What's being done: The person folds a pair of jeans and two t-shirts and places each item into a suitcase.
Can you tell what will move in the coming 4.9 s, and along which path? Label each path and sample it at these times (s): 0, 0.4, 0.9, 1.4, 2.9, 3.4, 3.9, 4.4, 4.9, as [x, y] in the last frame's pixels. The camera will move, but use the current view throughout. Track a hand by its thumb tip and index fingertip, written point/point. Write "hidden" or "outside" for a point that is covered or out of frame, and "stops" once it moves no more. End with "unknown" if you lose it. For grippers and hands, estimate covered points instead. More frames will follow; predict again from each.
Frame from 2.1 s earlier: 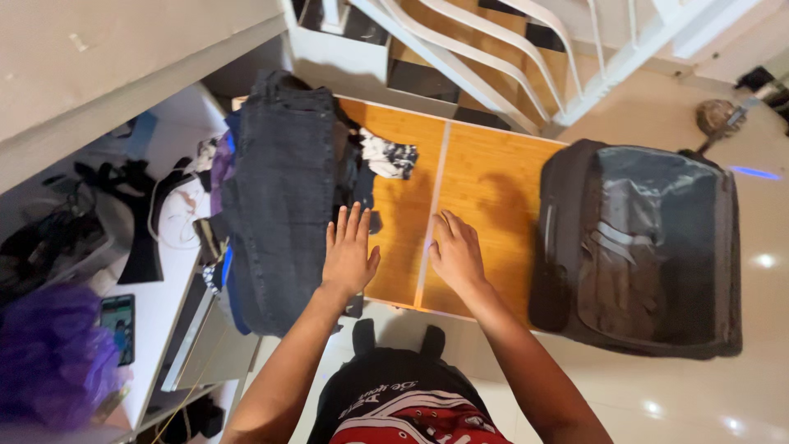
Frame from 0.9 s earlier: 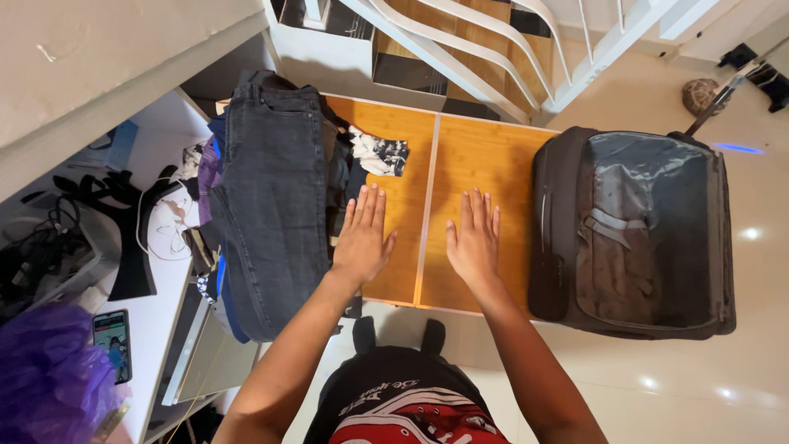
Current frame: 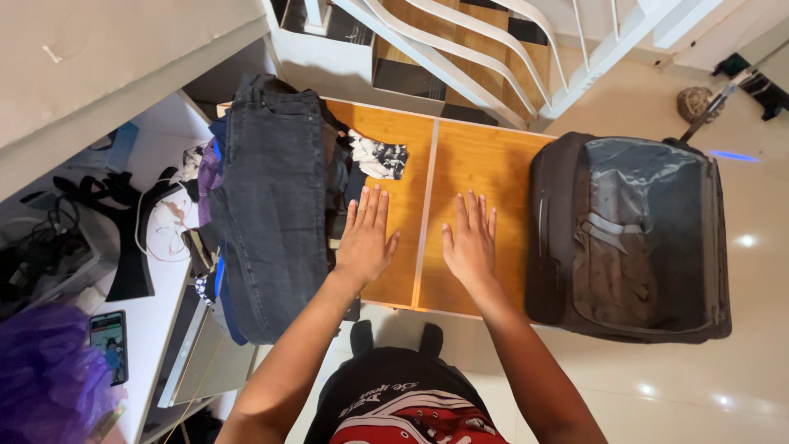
dark gray jeans: [274, 207] [274, 207] [274, 207] [282, 198] [448, 239] [473, 201] [456, 217] [466, 240] [469, 267]
left hand: [398, 232]/[382, 191] [342, 251]/[315, 215] [278, 283]/[247, 260] [258, 280]/[222, 280] [416, 323]/[426, 317] [447, 270]/[456, 268] [446, 252]/[456, 255] [443, 240]/[453, 245] [425, 349]/[442, 347]
right hand: [446, 226]/[460, 197] [377, 223]/[382, 190] [310, 234]/[307, 205] [311, 237]/[324, 227] [479, 181]/[458, 171] [506, 143]/[487, 147] [503, 262]/[481, 265] [492, 309]/[469, 310] [511, 296]/[481, 290]

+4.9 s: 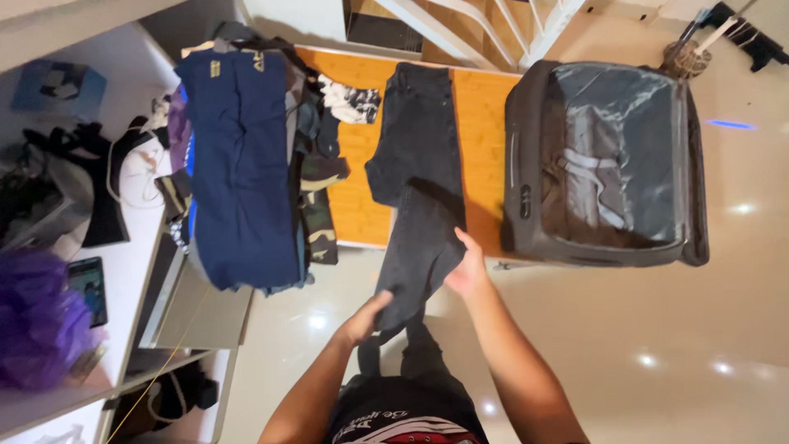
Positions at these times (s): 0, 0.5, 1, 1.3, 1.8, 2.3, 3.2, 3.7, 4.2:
dark gray jeans: [422, 203] [424, 238] [426, 245] [429, 250] [425, 258] [422, 269] [431, 243] [428, 224] [428, 215]
left hand: [379, 286]/[400, 288] [403, 334]/[415, 330] [404, 349]/[410, 335] [423, 376]/[420, 368] [413, 401]/[408, 378] [409, 441]/[417, 418] [419, 381]/[397, 367] [418, 358]/[425, 348] [428, 371]/[427, 345]
right hand: [461, 228]/[434, 225] [445, 340]/[428, 344] [437, 420]/[428, 392] [447, 384]/[439, 371] [463, 425]/[444, 401] [453, 414]/[446, 407] [445, 395]/[442, 384] [440, 375]/[438, 348] [442, 357]/[437, 340]

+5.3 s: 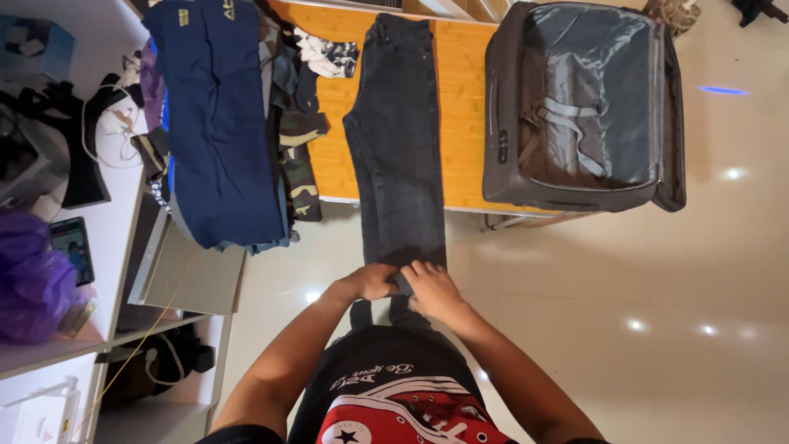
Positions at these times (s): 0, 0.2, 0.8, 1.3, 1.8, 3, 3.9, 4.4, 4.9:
dark gray jeans: [399, 154] [404, 147] [400, 141] [395, 137] [392, 133] [387, 131] [392, 135] [397, 128] [393, 121]
left hand: [398, 291]/[398, 275] [404, 300]/[400, 271] [402, 281]/[394, 263] [403, 259]/[405, 242] [396, 258]/[402, 226] [381, 248]/[384, 220] [377, 226]/[389, 204] [381, 227]/[389, 190] [388, 192]/[385, 183]
right hand: [414, 301]/[408, 275] [417, 288]/[414, 267] [415, 282]/[410, 251] [419, 266]/[413, 235] [414, 255]/[409, 232] [394, 246]/[393, 220] [401, 227]/[402, 210] [406, 213]/[403, 197] [398, 200]/[394, 165]

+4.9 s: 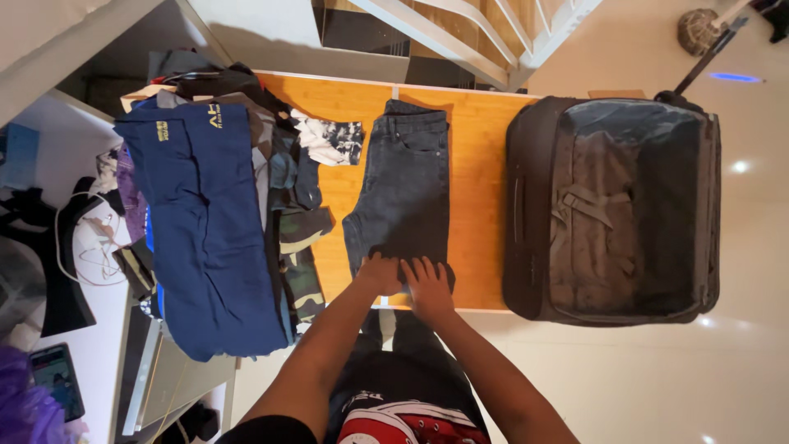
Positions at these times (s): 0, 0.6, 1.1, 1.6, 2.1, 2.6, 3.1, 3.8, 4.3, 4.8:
left hand: [398, 281]/[394, 266] [386, 279]/[394, 255] [391, 287]/[394, 254] [394, 265]/[397, 246] [393, 273]/[395, 249] [387, 281]/[397, 254] [391, 291]/[396, 251] [390, 282]/[399, 249] [391, 263]/[399, 238] [387, 262]/[397, 233]
right hand: [409, 298]/[405, 261] [407, 286]/[402, 252] [411, 284]/[405, 254] [410, 280]/[408, 247] [418, 278]/[408, 246] [415, 289]/[408, 251] [418, 282]/[409, 249] [418, 286]/[412, 250] [418, 272]/[411, 240] [418, 269]/[407, 234]

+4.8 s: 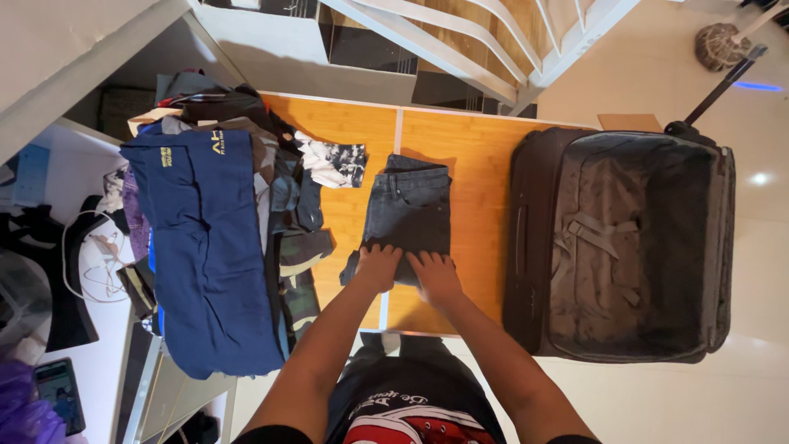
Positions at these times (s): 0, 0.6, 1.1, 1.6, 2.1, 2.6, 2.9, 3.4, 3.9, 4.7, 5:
dark gray jeans: [407, 228] [407, 236] [405, 238] [403, 238] [406, 245] [407, 245] [407, 248] [408, 250] [414, 251] [413, 275] [413, 285]
left hand: [389, 280]/[398, 250] [394, 275]/[404, 254] [391, 292]/[401, 254] [389, 269]/[401, 250] [395, 280]/[406, 251] [392, 277]/[406, 245] [390, 290]/[406, 252] [395, 268]/[407, 246] [413, 270]/[407, 232] [413, 269]/[402, 256] [414, 272]/[409, 260]
right hand: [420, 287]/[408, 252] [421, 294]/[413, 257] [426, 290]/[415, 254] [418, 295]/[412, 251] [425, 287]/[418, 253] [422, 289]/[419, 247] [425, 286]/[419, 250] [425, 283]/[421, 244] [429, 273]/[423, 249] [430, 259]/[458, 255] [438, 271]/[434, 259]

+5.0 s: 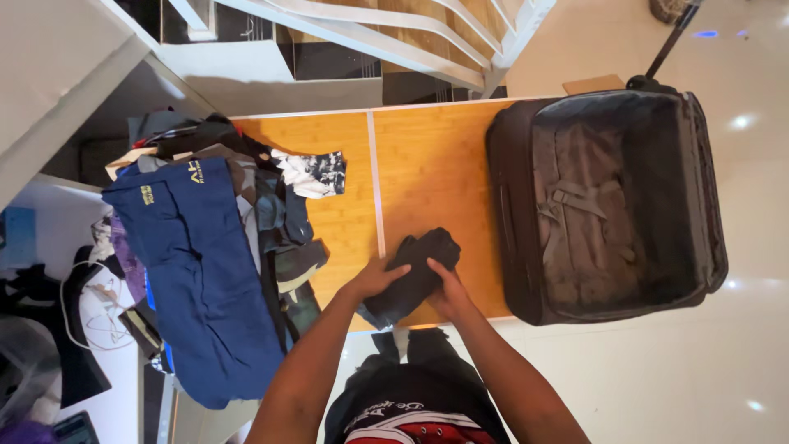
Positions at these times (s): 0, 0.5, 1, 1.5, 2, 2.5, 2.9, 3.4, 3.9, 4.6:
dark gray jeans: [409, 280] [465, 275] [548, 306] [554, 286] [575, 203] [571, 165] [569, 169] [564, 172] [574, 168] [570, 169]
left hand: [408, 267]/[402, 257] [467, 263]/[457, 248] [556, 292]/[543, 275] [559, 270]/[545, 261] [580, 204]/[557, 177] [564, 199]/[573, 166] [539, 190]/[560, 158] [534, 188]/[549, 160] [558, 194]/[566, 161] [562, 189]/[574, 148]
right hand: [431, 262]/[427, 252] [495, 263]/[496, 245] [582, 301]/[611, 298] [580, 276]/[567, 268] [586, 202]/[578, 195] [582, 171]/[575, 165] [585, 174]/[578, 166] [588, 181]/[598, 184] [568, 191]/[580, 168] [576, 185]/[590, 155]

